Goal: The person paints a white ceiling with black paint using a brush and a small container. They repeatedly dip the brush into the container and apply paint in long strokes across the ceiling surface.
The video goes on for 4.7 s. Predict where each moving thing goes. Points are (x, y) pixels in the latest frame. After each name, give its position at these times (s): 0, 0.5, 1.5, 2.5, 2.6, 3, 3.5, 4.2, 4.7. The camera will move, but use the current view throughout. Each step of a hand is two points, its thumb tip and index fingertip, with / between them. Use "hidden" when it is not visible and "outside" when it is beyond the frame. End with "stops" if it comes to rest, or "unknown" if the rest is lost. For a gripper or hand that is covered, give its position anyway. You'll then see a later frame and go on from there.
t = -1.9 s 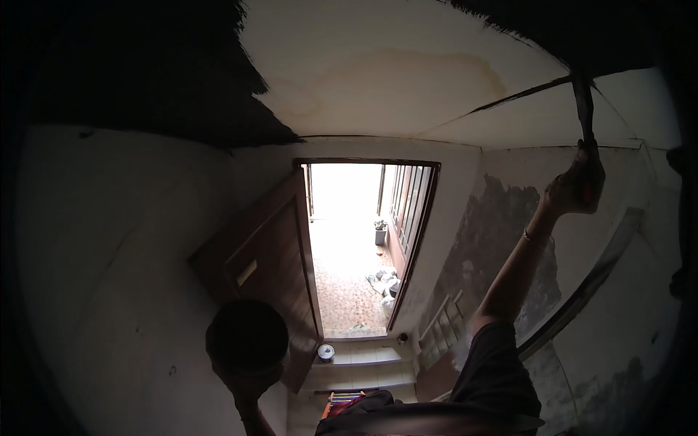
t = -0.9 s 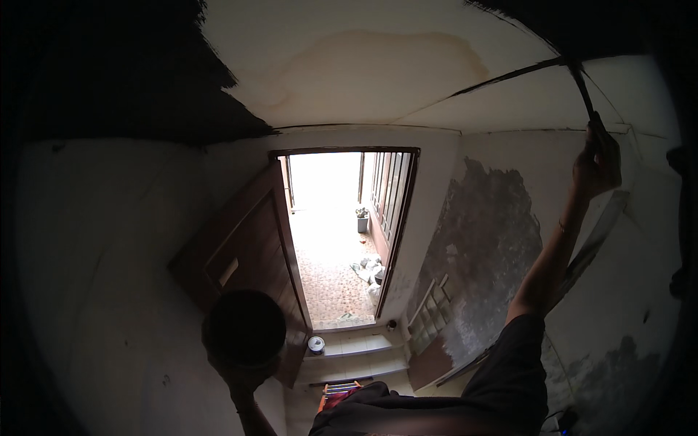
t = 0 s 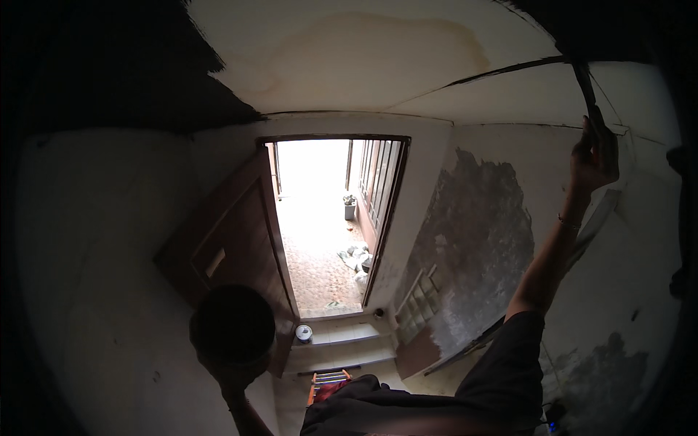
small round paint container: (232, 327) (231, 328) (232, 330) (281, 335) (281, 341) (274, 342) (261, 330) stops
wide paintbrush: (589, 96) (590, 93) (578, 143) (309, 328) (293, 336) (279, 332) (279, 300) (285, 313) (285, 311)
left hand: (263, 351)/(202, 314) (261, 354)/(199, 316) (269, 355)/(199, 318) (305, 349)/(245, 332) (305, 353)/(245, 337) (301, 355)/(239, 336) (291, 345)/(222, 330) (290, 341)/(224, 323) (288, 339)/(224, 322)
right hand: (587, 114)/(591, 109) (589, 115)/(594, 111) (585, 178)/(586, 170) (302, 331)/(298, 320) (296, 338)/(288, 328) (282, 337)/(276, 328) (293, 275)/(296, 269) (301, 301)/(298, 292) (301, 292)/(299, 283)

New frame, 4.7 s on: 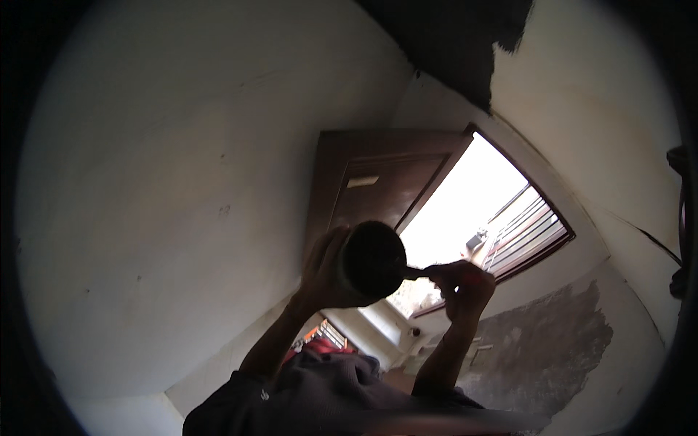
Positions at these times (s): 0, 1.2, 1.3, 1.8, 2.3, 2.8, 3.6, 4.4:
small round paint container: (372, 262) (366, 266) (367, 267) (376, 271) (371, 269) (356, 253) (314, 270) (305, 273)
wide paintbrush: (406, 271) (396, 282) (395, 280) (405, 274) (396, 273) (434, 236) (502, 120) (497, 84)
left hand: (375, 291)/(347, 230) (376, 294)/(345, 235) (375, 294)/(345, 237) (380, 302)/(356, 241) (381, 296)/(360, 242) (367, 285)/(325, 224) (333, 299)/(284, 248) (329, 304)/(271, 255)
right hand: (432, 271)/(440, 264) (400, 303)/(400, 299) (400, 304)/(403, 300) (410, 285)/(419, 281) (406, 301)/(401, 288) (469, 266)/(466, 260) (503, 141)/(498, 127) (480, 80)/(488, 77)

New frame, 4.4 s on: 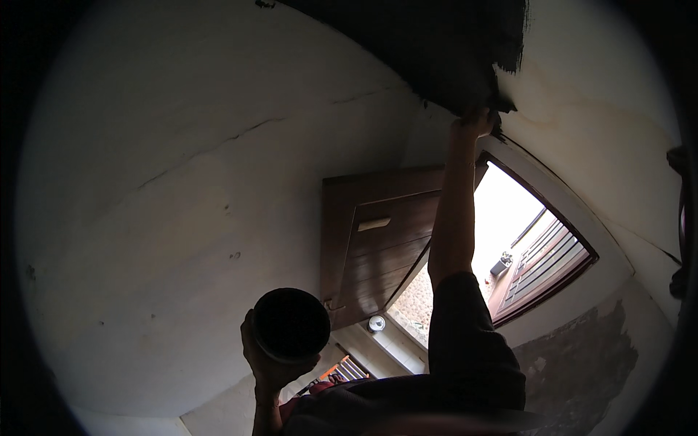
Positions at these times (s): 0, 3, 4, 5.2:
small round paint container: (291, 326) (278, 341) (277, 345) (272, 348)
wide paintbrush: (497, 106) (490, 88) (490, 124) (482, 115)
left hand: (316, 355)/(257, 308) (301, 370)/(244, 322) (301, 372)/(242, 326) (297, 374)/(238, 331)
right hand: (478, 104)/(487, 100) (465, 74)/(466, 86) (485, 135)/(476, 136) (469, 125)/(466, 123)

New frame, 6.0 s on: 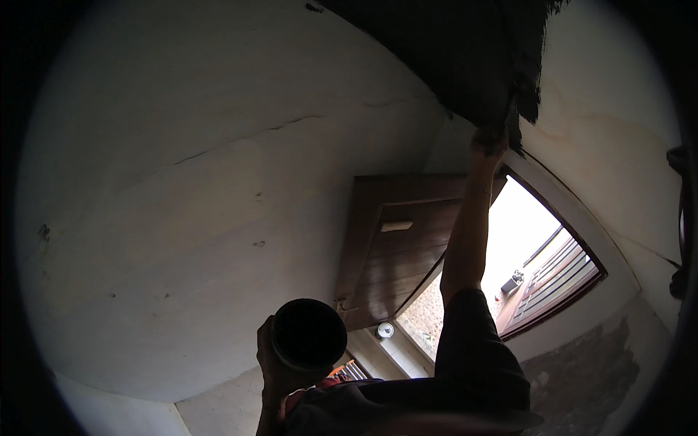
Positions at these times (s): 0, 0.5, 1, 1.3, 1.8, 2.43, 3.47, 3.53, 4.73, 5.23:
small round paint container: (309, 336) (307, 336) (317, 332) (316, 331) (312, 332) (324, 333) (348, 310) (349, 311) (369, 314) (368, 315)
wide paintbrush: (508, 114) (504, 111) (510, 123) (512, 131) (514, 158) (528, 103) (376, 323) (374, 322) (397, 310) (411, 312)
left hand: (329, 366)/(273, 316) (330, 365)/(276, 317) (338, 362)/(281, 311) (335, 360)/(280, 311) (334, 360)/(283, 309) (334, 364)/(292, 310) (357, 334)/(319, 286) (360, 335)/(322, 286) (376, 348)/(342, 285) (375, 348)/(340, 286)
right hand: (506, 125)/(502, 132) (500, 128)/(496, 137) (508, 136)/(503, 135) (506, 142)/(504, 145) (505, 165)/(498, 163) (526, 94)/(518, 104) (420, 339)/(413, 327) (411, 335)/(403, 325) (438, 313)/(450, 299) (461, 309)/(466, 300)

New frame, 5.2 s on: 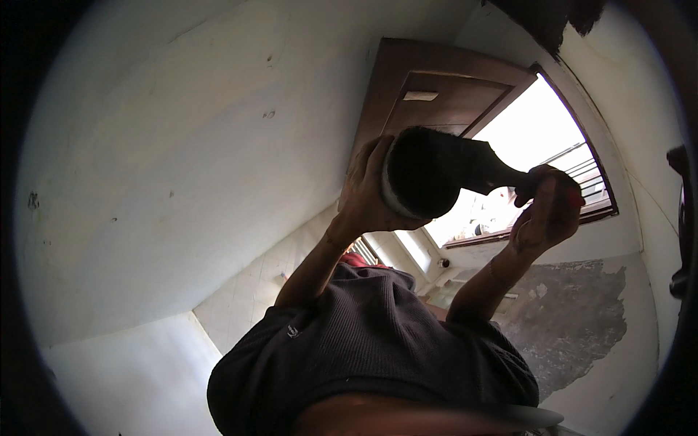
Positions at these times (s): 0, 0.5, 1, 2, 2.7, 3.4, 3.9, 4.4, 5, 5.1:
small round paint container: (421, 173) (417, 179) (430, 177) (429, 179) (425, 180) (418, 168) (420, 180) (410, 175) (400, 180) (399, 181)
wide paintbrush: (487, 170) (456, 189) (470, 193) (475, 202) (474, 207) (591, 89) hidden hidden (587, 47) (604, 35)
left hand: (425, 216)/(389, 136) (418, 216)/(387, 137) (427, 214)/(408, 140) (430, 216)/(407, 140) (429, 221)/(402, 139) (421, 212)/(388, 126) (420, 224)/(388, 135) (413, 225)/(374, 132) (403, 225)/(365, 136) (401, 226)/(362, 139)
right hand: (548, 176)/(549, 167) (485, 185)/(486, 187) (504, 188)/(511, 193) (520, 204)/(526, 202) (498, 220)/(515, 216) (586, 144)/(573, 150) unknown

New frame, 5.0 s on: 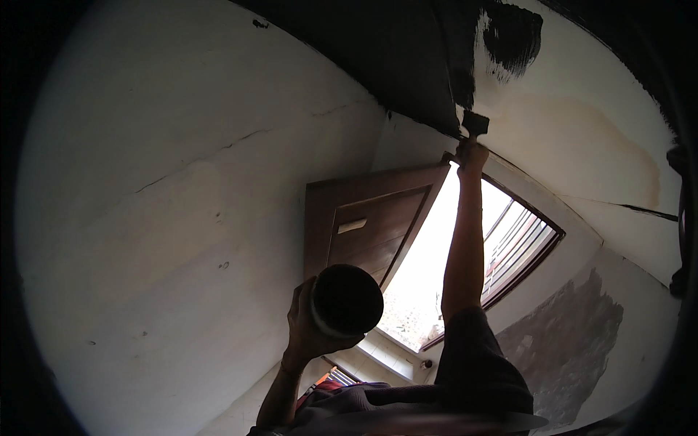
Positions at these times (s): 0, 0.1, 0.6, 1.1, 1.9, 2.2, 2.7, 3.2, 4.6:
small round paint container: (348, 301) (347, 302) (340, 302) (338, 304) (340, 308) (341, 306) (334, 306) (327, 308) (322, 311)
wide paintbrush: (474, 128) (484, 108) (495, 73) (483, 134) (503, 58) (479, 101) (478, 83) (469, 93) (472, 123)
left hand: (360, 334)/(316, 275) (359, 335)/(314, 277) (356, 334)/(309, 281) (353, 335)/(305, 281) (355, 342)/(307, 285) (356, 339)/(310, 283) (350, 337)/(302, 285) (344, 340)/(294, 288) (341, 342)/(287, 290)
right hand: (470, 133)/(463, 143) (479, 106)/(471, 115) (488, 108)/(478, 117) (477, 140)/(467, 151) (490, 90)/(480, 102) (470, 120)/(467, 132) (467, 79)/(452, 87) (467, 105)/(467, 110) (467, 128)/(453, 138)

